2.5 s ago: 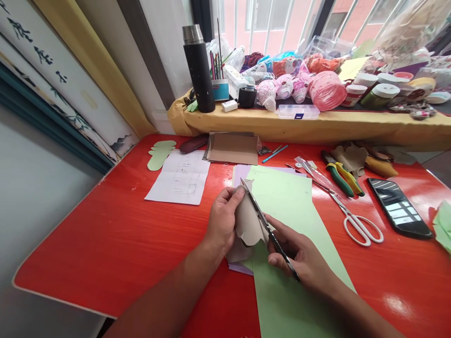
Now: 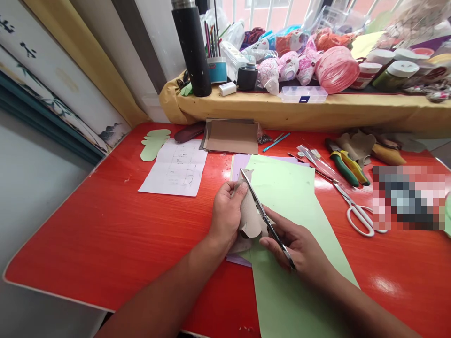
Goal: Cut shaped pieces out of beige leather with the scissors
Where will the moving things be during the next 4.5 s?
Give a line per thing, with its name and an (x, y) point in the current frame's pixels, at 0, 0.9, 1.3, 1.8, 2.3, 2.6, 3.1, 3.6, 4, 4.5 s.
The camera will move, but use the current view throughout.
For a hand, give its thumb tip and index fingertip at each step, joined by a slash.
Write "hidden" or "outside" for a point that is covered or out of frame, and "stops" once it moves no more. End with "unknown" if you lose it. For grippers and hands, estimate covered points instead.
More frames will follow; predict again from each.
black-handled metal scissors: (268, 221) (272, 223) (274, 221) (270, 223) (271, 223) (271, 223) (271, 224) (276, 222) (275, 220) (286, 215)
beige leather piece with rounded lobes: (250, 215) (247, 217) (247, 219) (244, 221) (244, 220) (244, 221) (242, 221) (240, 224) (243, 223) (247, 217)
right hand: (260, 234)/(255, 206) (270, 244)/(259, 206) (271, 243)/(261, 205) (269, 246)/(258, 207) (268, 244)/(259, 207) (265, 244)/(259, 207) (266, 241)/(258, 210) (273, 245)/(263, 206) (272, 239)/(263, 206) (280, 227)/(271, 199)

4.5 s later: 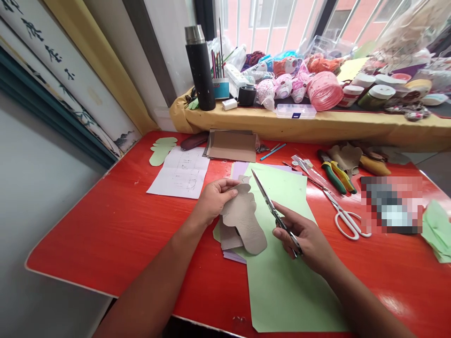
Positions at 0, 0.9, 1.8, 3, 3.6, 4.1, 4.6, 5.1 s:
black-handled metal scissors: (277, 216) (279, 216) (276, 219) (283, 204) (288, 206) (293, 204) (296, 202) (305, 199)
beige leather piece with rounded lobes: (243, 217) (243, 215) (243, 217) (259, 225) (257, 217) (264, 212) (261, 215) (271, 224)
jagged beige leather offcut: (230, 238) (230, 238) (230, 238) (230, 238) (230, 238) (230, 238) (230, 238) (239, 226)
left hand: (242, 190)/(241, 184) (239, 190)/(239, 183) (243, 190)/(241, 185) (249, 213)/(252, 214) unknown
right hand: (271, 225)/(266, 202) (272, 223)/(269, 200) (267, 226)/(265, 203) (278, 216)/(276, 192) (282, 213)/(280, 190) (286, 211)/(282, 188) (291, 210)/(286, 187) (298, 205)/(296, 186)

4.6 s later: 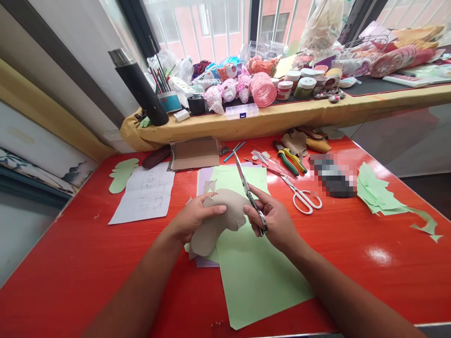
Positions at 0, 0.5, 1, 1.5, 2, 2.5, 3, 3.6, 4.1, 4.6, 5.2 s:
black-handled metal scissors: (250, 195) (258, 190) (255, 191) (253, 195) (254, 196) (253, 196) (248, 195) (247, 195) (247, 196) (259, 188) (261, 189)
beige leather piece with rounded lobes: (221, 216) (234, 222) (231, 216) (227, 218) (230, 217) (228, 217) (231, 215) (225, 226) (226, 233) (230, 217) (231, 222)
jagged beige leather offcut: (192, 252) (203, 232) (199, 228) (71, 195) (111, 205) (101, 197) (104, 202) stops
large light green paper sheet: (256, 244) (256, 244) (256, 244) (256, 244) (256, 244) (256, 244) (256, 244) (256, 244) (256, 244) (256, 244) (242, 256)
left hand: (230, 205)/(227, 198) (210, 234)/(209, 209) (203, 218)/(194, 219) (64, 190)/(49, 192) (112, 207)/(109, 208) (105, 201)/(96, 201) (235, 219)/(227, 191) (243, 219)/(254, 206) (244, 218)/(247, 208) (219, 208)/(226, 202) (225, 197)/(219, 202)
right hand: (242, 205)/(243, 183) (249, 198)/(253, 179) (246, 201)/(251, 182) (243, 202)/(250, 185) (243, 202)/(249, 186) (242, 202)/(248, 186) (241, 205)/(243, 185) (241, 207)/(241, 185) (241, 207)/(241, 185) (251, 193)/(252, 180) (252, 193)/(254, 179)

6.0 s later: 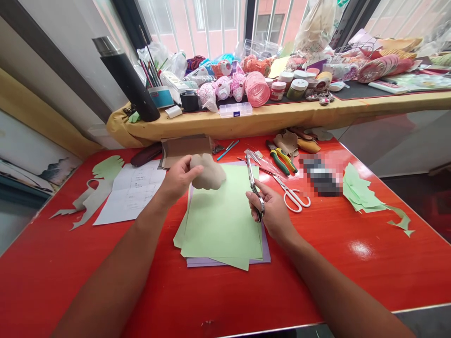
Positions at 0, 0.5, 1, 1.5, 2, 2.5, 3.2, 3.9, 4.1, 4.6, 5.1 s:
black-handled metal scissors: (254, 188) (247, 190) (242, 192) (241, 194) (247, 186) (252, 183) (274, 174) (258, 180) (256, 183) (230, 208) (230, 214)
beige leather piece with rounded lobes: (207, 173) (223, 211) (222, 208) (222, 209) (224, 217) (223, 227) (252, 208) (230, 204) (215, 196) (186, 183) (196, 190)
left hand: (204, 165)/(201, 166) (211, 188)/(210, 188) (216, 192)/(208, 194) (218, 193)/(214, 193) (224, 197)/(222, 198) (237, 209)/(235, 208) (262, 212)/(257, 197) (246, 195)/(241, 200) (227, 183)/(223, 191) (188, 167)/(189, 175) (200, 170)/(207, 175)
right hand: (245, 191)/(247, 179) (240, 196)/(242, 181) (234, 200)/(236, 183) (233, 202)/(235, 184) (239, 199)/(244, 174) (243, 201)/(245, 170) (262, 185)/(269, 161) (249, 193)/(252, 170) (248, 193)/(250, 173) (231, 227)/(224, 198) (224, 228)/(221, 199)

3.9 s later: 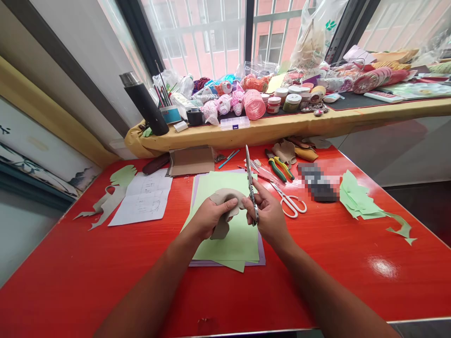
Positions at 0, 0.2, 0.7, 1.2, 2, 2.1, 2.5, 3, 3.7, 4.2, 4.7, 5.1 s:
black-handled metal scissors: (251, 186) (249, 189) (226, 212) (226, 216) stops
beige leather piece with rounded lobes: (225, 207) (213, 201) (187, 189) (195, 194) (185, 190) (183, 189) (185, 190) (191, 191) (192, 193) stops
left hand: (239, 199)/(236, 204) (223, 188)/(221, 196) (189, 174)/(191, 182) (198, 177)/(205, 181) (188, 173)/(191, 185) (185, 173)/(188, 183) (189, 174)/(194, 181) (195, 177)/(200, 184) (197, 178)/(201, 185) stops
right hand: (241, 197)/(247, 177) (240, 197)/(246, 180) (225, 228)/(221, 203) (218, 229)/(219, 203) (221, 231)/(219, 205) (220, 234)/(218, 206) (216, 235)/(218, 206) (217, 232)/(219, 204) (219, 232)/(220, 204) (219, 231)/(222, 205) (221, 233)/(219, 205) (223, 234)/(219, 206)

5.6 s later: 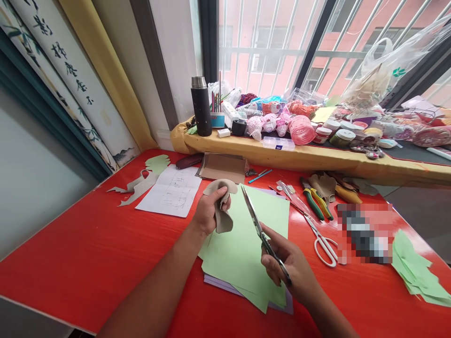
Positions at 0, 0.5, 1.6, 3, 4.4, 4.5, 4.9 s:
black-handled metal scissors: (263, 237) (272, 227) (293, 218) (252, 239) (257, 239) stops
beige leather piece with rounded lobes: (222, 200) (253, 226) (272, 213) (227, 189) (233, 188) stops
left hand: (231, 187)/(228, 195) (268, 236)/(262, 237) (264, 218)/(272, 223) (230, 187)/(226, 194) (244, 193)/(237, 197) stops
right hand: (261, 250)/(254, 222) (270, 233)/(264, 213) (283, 225)/(290, 204) (254, 267)/(243, 228) (257, 260)/(248, 224) stops

